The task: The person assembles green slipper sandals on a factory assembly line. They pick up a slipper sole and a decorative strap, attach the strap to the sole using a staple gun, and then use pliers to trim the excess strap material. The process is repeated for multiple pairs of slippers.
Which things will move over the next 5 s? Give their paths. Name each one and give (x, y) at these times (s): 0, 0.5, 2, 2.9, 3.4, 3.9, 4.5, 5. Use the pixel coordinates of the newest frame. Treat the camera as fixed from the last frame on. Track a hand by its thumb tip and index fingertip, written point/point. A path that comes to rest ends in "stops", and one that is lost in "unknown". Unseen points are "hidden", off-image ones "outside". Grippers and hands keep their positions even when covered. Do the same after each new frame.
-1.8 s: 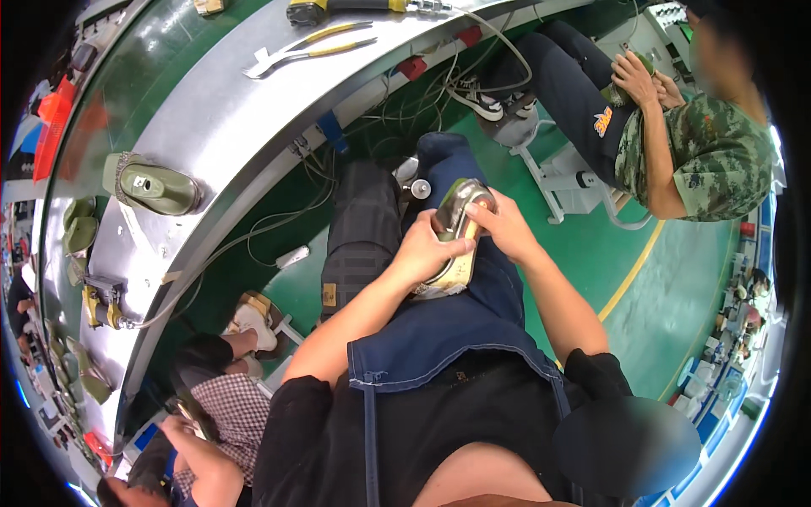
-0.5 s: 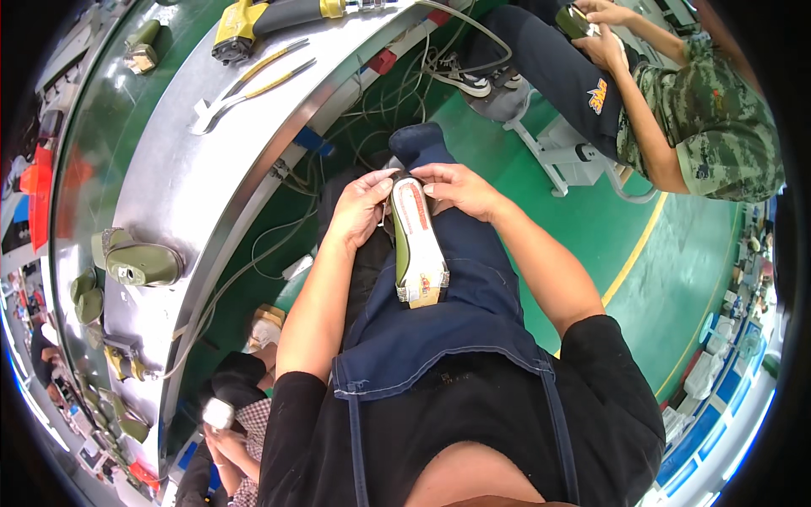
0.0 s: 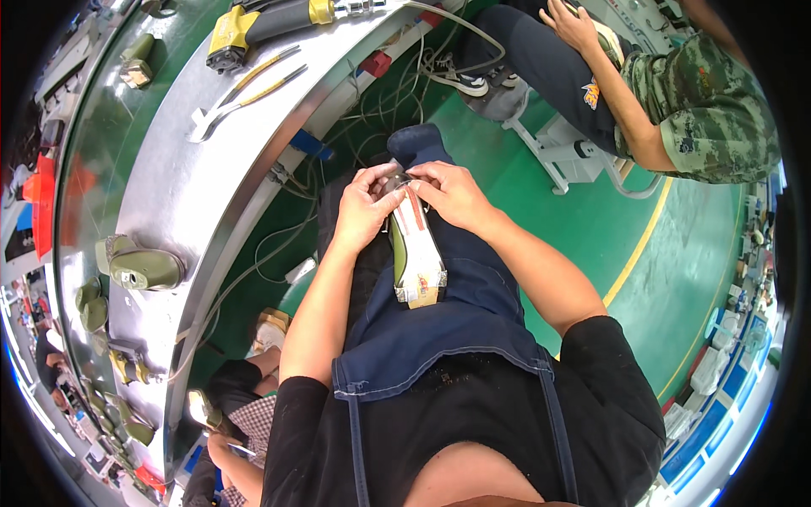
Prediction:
yellow-handled pliers: (243, 94) (243, 94) (243, 94) (234, 102) (420, 193) (474, 229) (466, 229) (464, 235)
left hand: (399, 191)/(395, 169) (397, 189)/(395, 175) (427, 255)/(416, 236) (429, 256)/(422, 241) stops
right hand: (414, 186)/(411, 171) (417, 191)/(409, 173) (407, 245)/(405, 239) (239, 120)/(231, 78) (414, 211)/(404, 193) (489, 245)/(481, 227) (481, 244)/(477, 230) (477, 251)/(474, 240)

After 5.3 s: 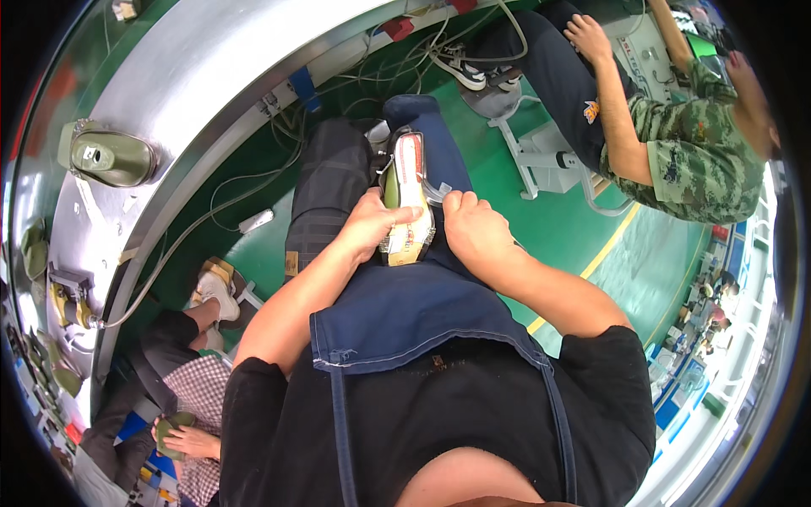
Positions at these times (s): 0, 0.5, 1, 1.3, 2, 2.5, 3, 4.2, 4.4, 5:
yellow-handled pliers: (449, 203) (452, 208) (446, 190) (440, 189) (439, 180) (438, 183) (455, 198) outside hidden hidden
yellow and black staple gun: outside outside outside outside outside outside outside outside outside (472, 85)
left hand: (417, 203)/(415, 198) (424, 171)/(413, 195) (418, 176)/(409, 197) (422, 189)/(396, 183) (417, 202)/(383, 166) (418, 200)/(383, 168) (408, 169)/(415, 178) (428, 207)/(410, 181) (427, 207)/(400, 183) (426, 206)/(410, 183)
right hand: (461, 219)/(463, 205) (459, 216)/(464, 200) (448, 191)/(425, 145) (447, 194)/(425, 151) (449, 197)/(451, 186) (459, 190)/(454, 181) (455, 208)/(454, 196) outside outside (482, 133)/(471, 102)

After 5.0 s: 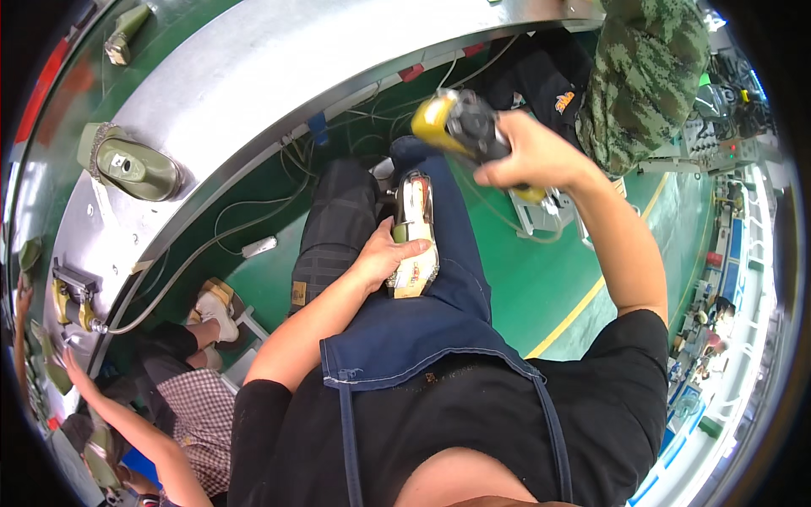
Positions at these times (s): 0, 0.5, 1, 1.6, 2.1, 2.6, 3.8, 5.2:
green sandal on a last with glitter strap: (413, 234) (411, 234) (414, 236) (414, 232) (415, 235) (415, 213) (452, 245) (521, 284)
yellow-handled pliers: hidden hidden hidden hidden (303, 50) (343, 35) stops
yellow and black staple gun: (475, 137) (479, 217) (471, 205) (434, 80) (400, 1) stops
left hand: (428, 244)/(413, 222) (427, 243)/(410, 221) (430, 243)/(409, 221) (431, 246)/(413, 219) (433, 224)/(427, 219) (433, 241)/(392, 155) (445, 243)/(448, 158) (542, 366)/(511, 221)
right hand: (482, 179)/(473, 150) (492, 247)/(488, 227) (485, 233)/(479, 210) (367, 16)/outside (321, 56)/(319, 38) (464, 202)/(456, 178) (468, 313)/(497, 306) (485, 316)/(518, 224)

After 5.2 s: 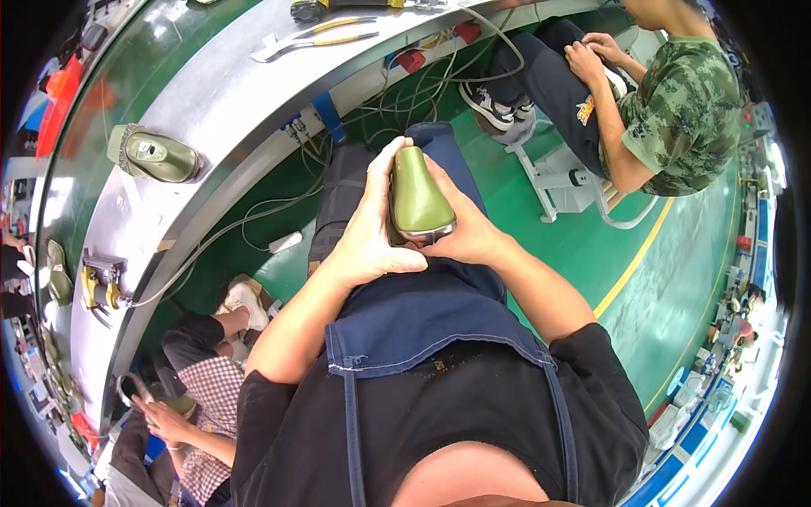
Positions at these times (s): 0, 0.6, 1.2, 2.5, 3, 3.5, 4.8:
green sandal on a last with glitter strap: (419, 196) (406, 232) (274, 199) (265, 198) (200, 162) (144, 132) (135, 103)
green sandal on a last with glitter strap: (155, 153) (155, 153) (155, 153) (155, 153) (155, 153) (155, 153) (111, 130)
left hand: (429, 272)/(395, 138) (448, 296)/(400, 163) (360, 219)/(289, 142) (328, 205)/(274, 144) (267, 145)/(213, 106) (210, 147)/(175, 121) (155, 121)/(137, 129)
right hand: (407, 244)/(417, 145) (398, 228)/(412, 143) (383, 206)/(351, 183) (326, 245)/(331, 231) (270, 201)/(269, 131) (214, 158)/(208, 108) (282, 45)/outside

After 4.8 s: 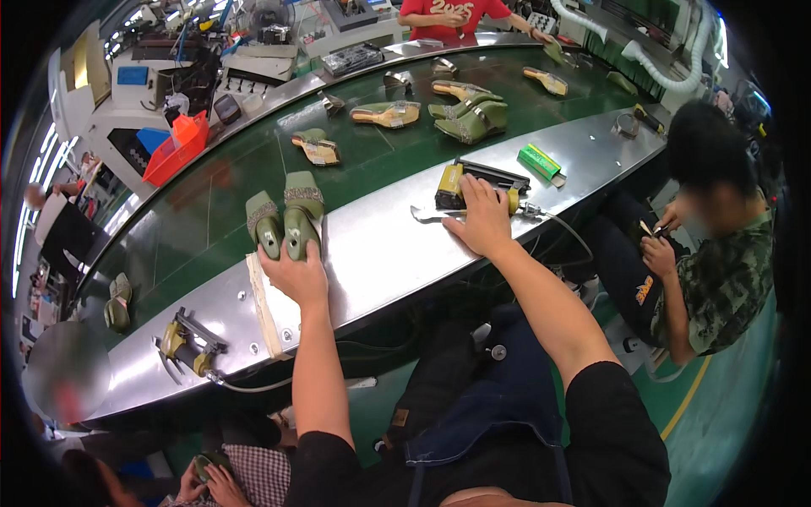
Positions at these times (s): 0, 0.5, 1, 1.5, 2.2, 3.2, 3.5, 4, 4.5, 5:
green sandal on a last with glitter strap: (302, 215) (287, 189) (262, 172) (261, 185) stops
green sandal on a last with glitter strap: (264, 224) (261, 194) (242, 176) (239, 192) stops
left hand: (312, 243)/(289, 238) (268, 197)/(240, 214) (251, 172)/(239, 191) (306, 195)/(292, 208) (394, 199)/(395, 189) (400, 194)/(400, 187) stops
right hand: (449, 223)/(467, 178) (448, 220)/(468, 179) (444, 220)/(468, 179) (445, 208)/(476, 173) (458, 206)/(485, 174) stops

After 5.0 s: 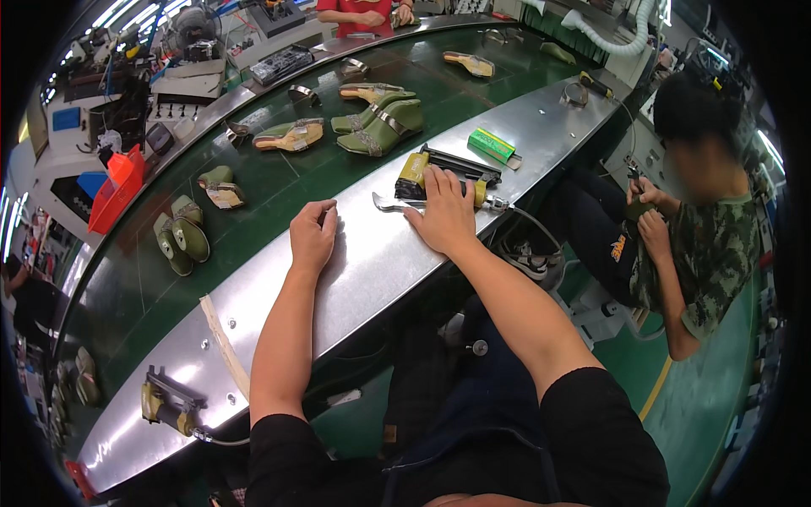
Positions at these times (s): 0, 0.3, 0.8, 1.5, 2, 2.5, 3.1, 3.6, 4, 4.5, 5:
green sandal on a last with glitter strap: (289, 134) (289, 134) (289, 134) (289, 134) (289, 134) (289, 134) (284, 153) (249, 175) (326, 290) (330, 286) (335, 283)
green sandal on a last with tan sole: (373, 93) (373, 93) (373, 93) (373, 93) (373, 93) (373, 93) (373, 93) (373, 93) (373, 93) (373, 93) (360, 104)
left hand: (333, 210)/(333, 204) (334, 209)/(335, 203) (338, 208)/(337, 201) (289, 197)/(289, 192) (259, 196)/(262, 192) (254, 200)/(257, 198) (254, 206)/(251, 207) (228, 205)/(247, 196) (281, 203)/(299, 184) (299, 214)/(312, 190) (305, 208)/(314, 186)

